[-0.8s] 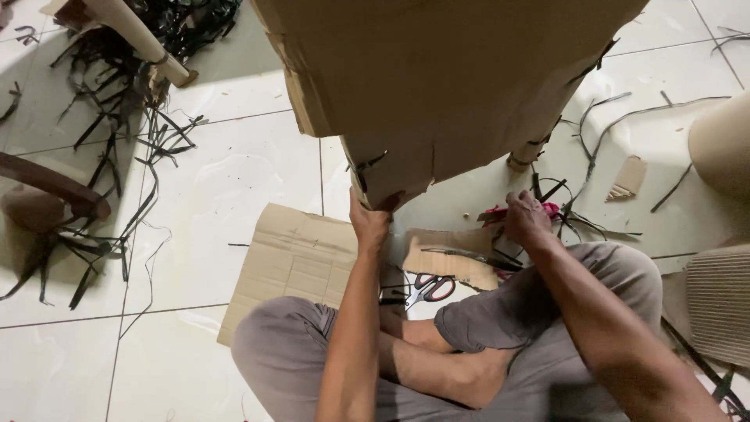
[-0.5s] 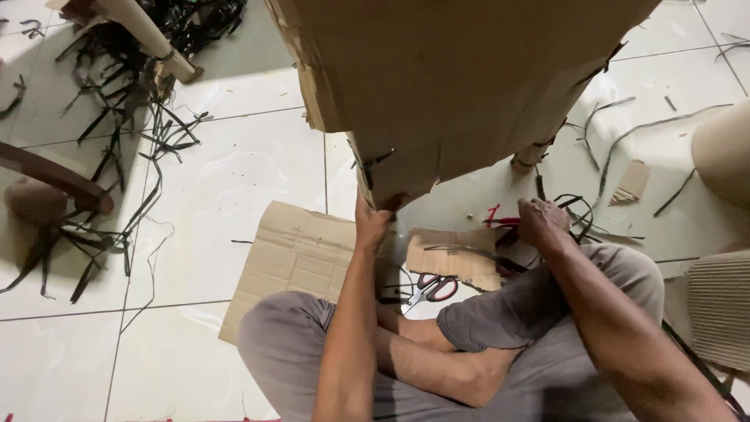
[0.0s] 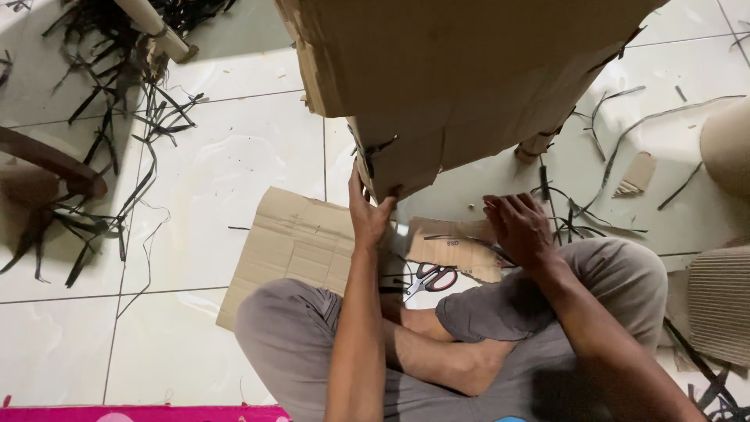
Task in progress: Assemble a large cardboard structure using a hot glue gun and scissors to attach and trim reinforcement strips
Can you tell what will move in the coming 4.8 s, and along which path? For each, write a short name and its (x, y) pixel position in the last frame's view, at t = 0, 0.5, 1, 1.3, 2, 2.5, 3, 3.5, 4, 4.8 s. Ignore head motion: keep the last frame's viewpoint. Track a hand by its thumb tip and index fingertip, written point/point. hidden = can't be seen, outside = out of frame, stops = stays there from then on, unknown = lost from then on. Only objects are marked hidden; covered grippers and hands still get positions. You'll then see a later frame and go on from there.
large cardboard structure: (457, 70) (455, 74) (456, 79) (457, 81) (454, 87) (455, 86) (453, 87) (455, 90) (458, 75) (460, 79)
pink utility knife: (488, 212) (456, 210) (425, 209) (424, 210) (421, 209) (423, 219) (420, 213) (417, 213) (419, 216) (440, 228)
left hand: (398, 196)/(356, 159) (396, 193)/(358, 159) (394, 191)/(361, 160) (391, 187)/(361, 158) (384, 191)/(363, 163) (385, 190)/(360, 163) (383, 193)/(358, 166) (382, 192)/(360, 167) (383, 191)/(363, 166) (403, 198)/(359, 163)
right hand: (489, 208)/(490, 203) (447, 215)/(451, 215) (419, 216)/(421, 212) (418, 213)/(422, 216) (414, 214)/(416, 216) (416, 225)/(423, 219) (415, 224)/(422, 224) (410, 224)/(417, 237) (416, 225)/(421, 216) (432, 222)/(432, 228)

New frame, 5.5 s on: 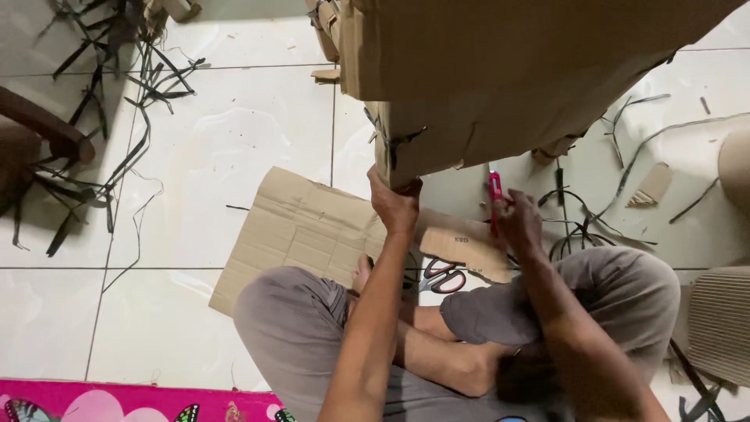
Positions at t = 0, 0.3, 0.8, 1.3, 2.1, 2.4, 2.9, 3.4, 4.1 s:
large cardboard structure: (498, 64) (501, 66) (503, 64) (503, 70) (486, 64) (482, 69) (488, 77) (506, 81) (509, 86)
small torn cardboard strip: (464, 245) (464, 245) (464, 245) (464, 245) (464, 245) (464, 245) (465, 228) (475, 230) (465, 232)
left hand: (417, 181)/(383, 163) (418, 180)/(392, 160) (413, 185)/(393, 163) (411, 197)/(410, 170) (442, 189)/(418, 169) (448, 191)/(424, 168) (445, 191)/(419, 168) (444, 205)/(416, 173) (444, 238)/(448, 240)
right hand: (499, 199)/(509, 192) (433, 199)/(432, 176) (449, 167)/(439, 159) (449, 179)/(440, 170) (431, 251)/(443, 238) (444, 246)/(460, 230) (454, 238)/(479, 209) (495, 212)/(499, 209) (493, 239)/(486, 201)

